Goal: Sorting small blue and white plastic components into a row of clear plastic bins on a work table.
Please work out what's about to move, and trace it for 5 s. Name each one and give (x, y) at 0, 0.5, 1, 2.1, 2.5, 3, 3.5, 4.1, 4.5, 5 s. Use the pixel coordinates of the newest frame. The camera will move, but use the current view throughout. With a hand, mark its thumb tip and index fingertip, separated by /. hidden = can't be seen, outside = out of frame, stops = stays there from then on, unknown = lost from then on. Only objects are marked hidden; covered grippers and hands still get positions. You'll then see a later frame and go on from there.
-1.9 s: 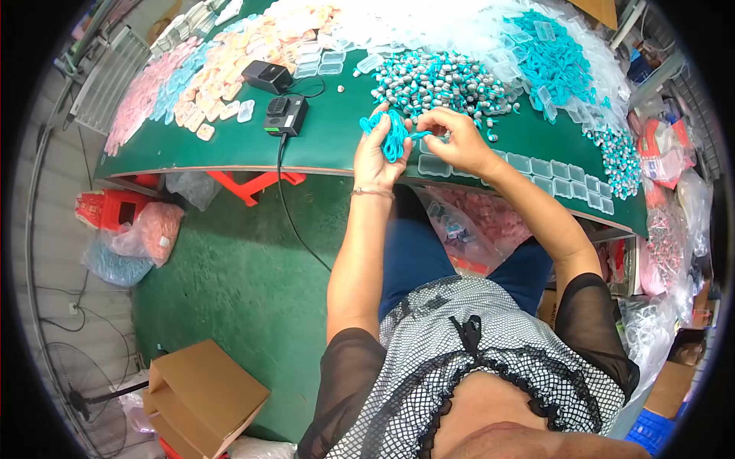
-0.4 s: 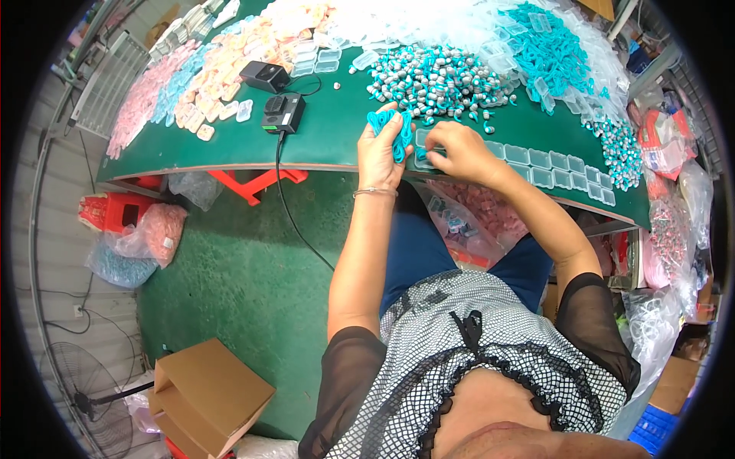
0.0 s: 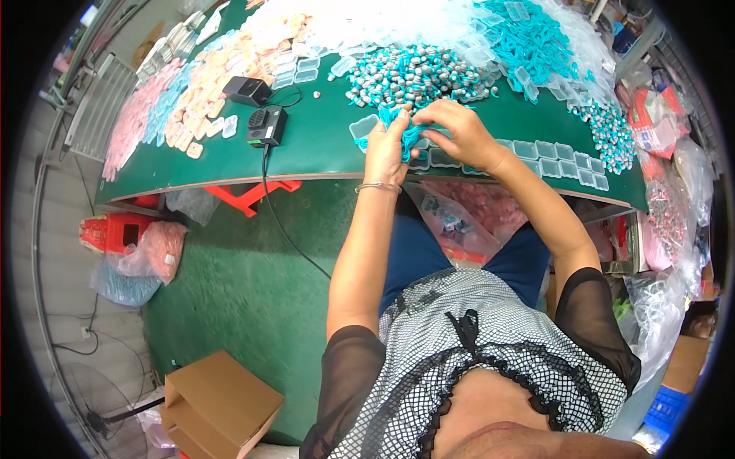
bunch of teal cords: (399, 131) (406, 131) (406, 132) (472, 120) (475, 124) (501, 129) (499, 123) (501, 127) (507, 126) (522, 119)
coiled teal cord: (420, 130) (438, 150) hidden (478, 165) stops
coiled teal cord: hidden hidden hidden (498, 160) (495, 162) (503, 162) (513, 162) stops
coiled teal cord: hidden hidden hidden hidden hidden (517, 145) (530, 156) (519, 165) (527, 166) (527, 166)
left hand: (405, 108)/(408, 106) (409, 111)/(409, 107) (412, 112)/(413, 107) (484, 107)/(483, 105) (487, 112)/(488, 111) (514, 116)/(518, 124) (512, 122)/(512, 117) (513, 123)/(513, 119) (520, 120)/(520, 119) (535, 119)/(532, 118)
right hand: (427, 133)/(418, 120) (455, 156)/(454, 149) (443, 155)/(442, 150) (507, 169)/(508, 160) (502, 166)/(501, 157) (521, 151)/(521, 137) (534, 166)/(537, 157) (526, 172)/(526, 162) (537, 159)/(538, 151) (560, 162)/(562, 159)

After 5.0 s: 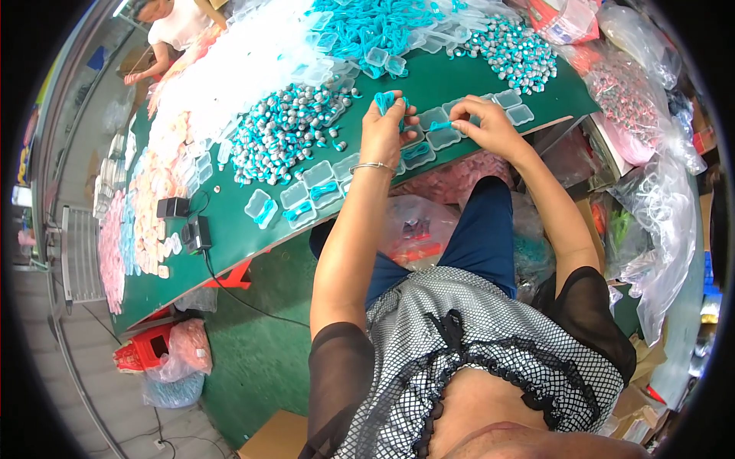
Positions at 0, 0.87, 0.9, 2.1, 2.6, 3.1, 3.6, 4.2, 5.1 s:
bunch of teal cords: (389, 107) (402, 105) (405, 105) (443, 101) (453, 91) (465, 100) (466, 102) (418, 93) hidden
coiled teal cord: hidden (432, 112) (435, 112) hidden (472, 121) stops
coiled teal cord: hidden hidden hidden (462, 102) (490, 112) (489, 120) (500, 115) stops
coiled teal cord: hidden hidden hidden hidden hidden hidden (500, 90) (515, 112) (517, 113)
left hand: (401, 98)/(402, 97) (422, 105)/(420, 100) (424, 105)/(423, 99) (455, 102)/(449, 101) (454, 90)/(457, 92) (466, 100)/(465, 101) (489, 102)/(486, 95) (429, 97)/(426, 79) (369, 91)/(362, 65)
right hand: (455, 123)/(455, 119) (446, 126)/(445, 119) (447, 121)/(446, 113) (468, 110)/(461, 93) (498, 110)/(497, 102) (499, 123)/(495, 115) (503, 101)/(499, 92) (522, 115)/(520, 109) (500, 76)/(497, 69)

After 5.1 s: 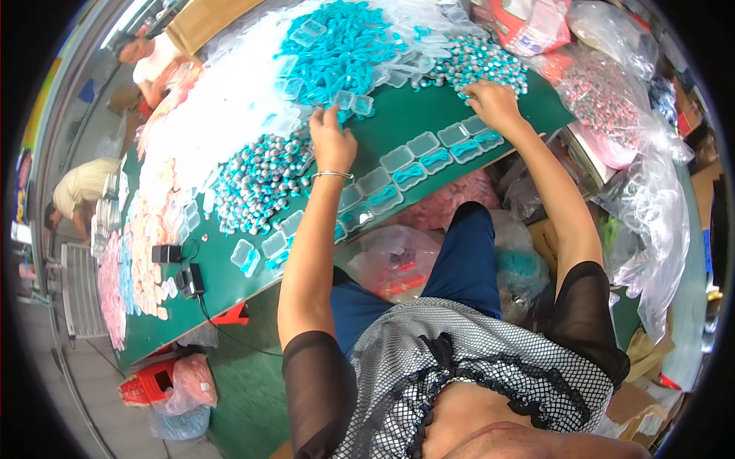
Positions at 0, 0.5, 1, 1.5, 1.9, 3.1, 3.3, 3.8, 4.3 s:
teal and grey earplug: hidden hidden (447, 105) (454, 118) (440, 123) (353, 155) (302, 209) (263, 252) (266, 251)
teal and grey earplug: hidden hidden hidden hidden hidden (311, 180) (254, 247) (260, 260) (258, 258)
left hand: (344, 132)/(335, 106) (302, 187)/(301, 178) (314, 193)/(313, 188) (319, 181)/(322, 180) (328, 172)/(323, 171) (315, 188)/(305, 181) (256, 252)/(248, 247) (263, 263)/(256, 257) (263, 260)/(257, 254)
right hand: (474, 101)/(471, 95) (475, 99)/(471, 92) (452, 108)/(449, 100) (460, 120)/(456, 112) (447, 125)/(444, 117) (360, 156)/(357, 149) (310, 208)/(305, 202) (269, 249)/(265, 246) (271, 247)/(270, 245)

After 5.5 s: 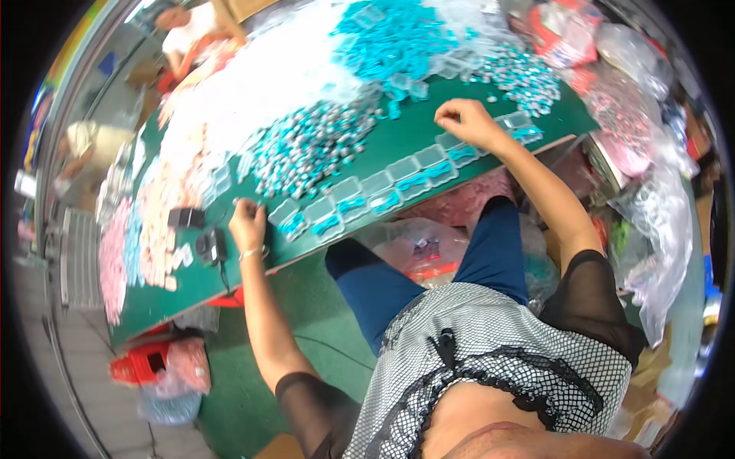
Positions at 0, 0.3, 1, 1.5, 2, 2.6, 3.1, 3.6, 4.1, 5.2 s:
teal and grey earplug: hidden (260, 205) (297, 228) (326, 225) (320, 226) hidden hidden hidden hidden hidden
teal and grey earplug: hidden hidden (432, 110) (333, 221) (334, 222) hidden hidden hidden hidden hidden
teal and grey earplug: hidden hidden hidden hidden hidden hidden (304, 179) (320, 196) (347, 202) (349, 212)
teal and grey earplug: hidden hidden hidden hidden hidden hidden (469, 78) (444, 94) (363, 196) (363, 205)
left hand: (261, 207)/(252, 207) (263, 209)/(255, 209) (297, 236)/(292, 229) (324, 231)/(322, 226) (319, 227)/(317, 222) (307, 188)/(311, 189) (314, 183)/(307, 175) (322, 205)/(316, 193) (349, 206)/(346, 199) (323, 189)/(323, 186)
right hand: (441, 121)/(439, 118) (493, 100)/(495, 96) (439, 112)/(435, 105) (340, 223)/(339, 219) (343, 221)/(341, 216) (419, 160)/(421, 158) (470, 85)/(470, 76) (449, 95)/(447, 90) (369, 200)/(366, 195) (371, 196)/(369, 191)

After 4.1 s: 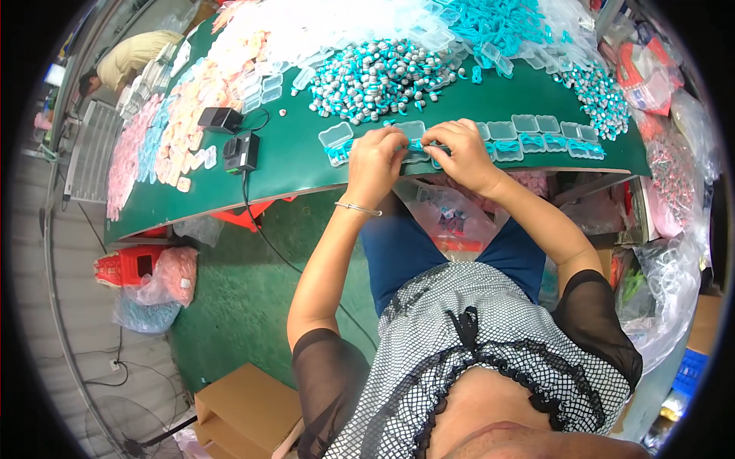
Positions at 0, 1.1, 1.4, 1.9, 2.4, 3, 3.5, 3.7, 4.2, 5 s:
teal and grey earplug: hidden hidden hidden hidden (408, 114) (430, 142) (428, 156) (429, 157) (433, 161) (439, 167)
teal and grey earplug: hidden hidden hidden hidden (546, 85) (534, 91) (477, 125) (467, 135) (441, 159) hidden
left hand: (406, 151)/(406, 141) (383, 126)/(384, 123) (378, 121)/(376, 121) (381, 110)/(379, 106) (399, 116)/(400, 112) (425, 148)/(424, 136) (422, 163)/(429, 149) (435, 187)/(446, 174) (442, 190)/(446, 180) (439, 177)/(437, 167)
right hand: (429, 151)/(428, 145) (431, 148)/(431, 142) (471, 137)/(472, 134) (551, 82)/(558, 79) (550, 88)/(549, 83) (537, 95)/(533, 84) (491, 132)/(481, 124) (460, 150)/(455, 141) (449, 163)/(441, 151) (452, 148)/(443, 139)

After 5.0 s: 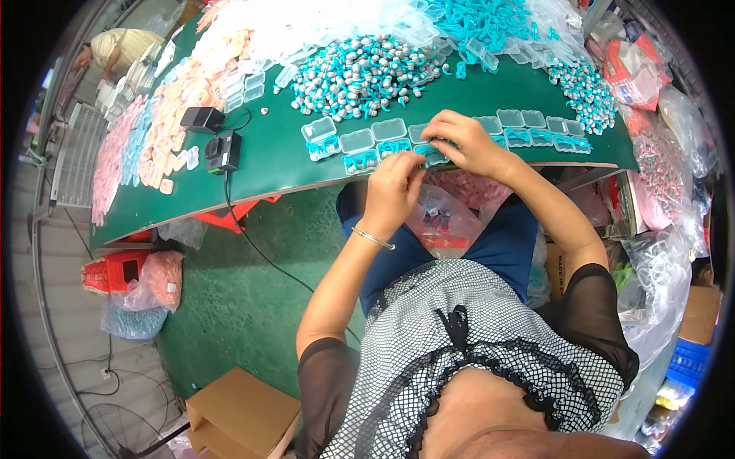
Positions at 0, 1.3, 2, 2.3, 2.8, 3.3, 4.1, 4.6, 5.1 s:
left hand: (423, 173)/(421, 163) (422, 160)/(420, 152) (425, 152)/(421, 143) (393, 104)/(400, 95) (399, 104)/(404, 97) (421, 165)/(419, 152) stops
right hand: (436, 144)/(427, 135) (444, 153)/(442, 148) (444, 155)/(445, 150) (453, 145)/(452, 139) (450, 159)/(447, 153) (443, 160)/(443, 151) stops

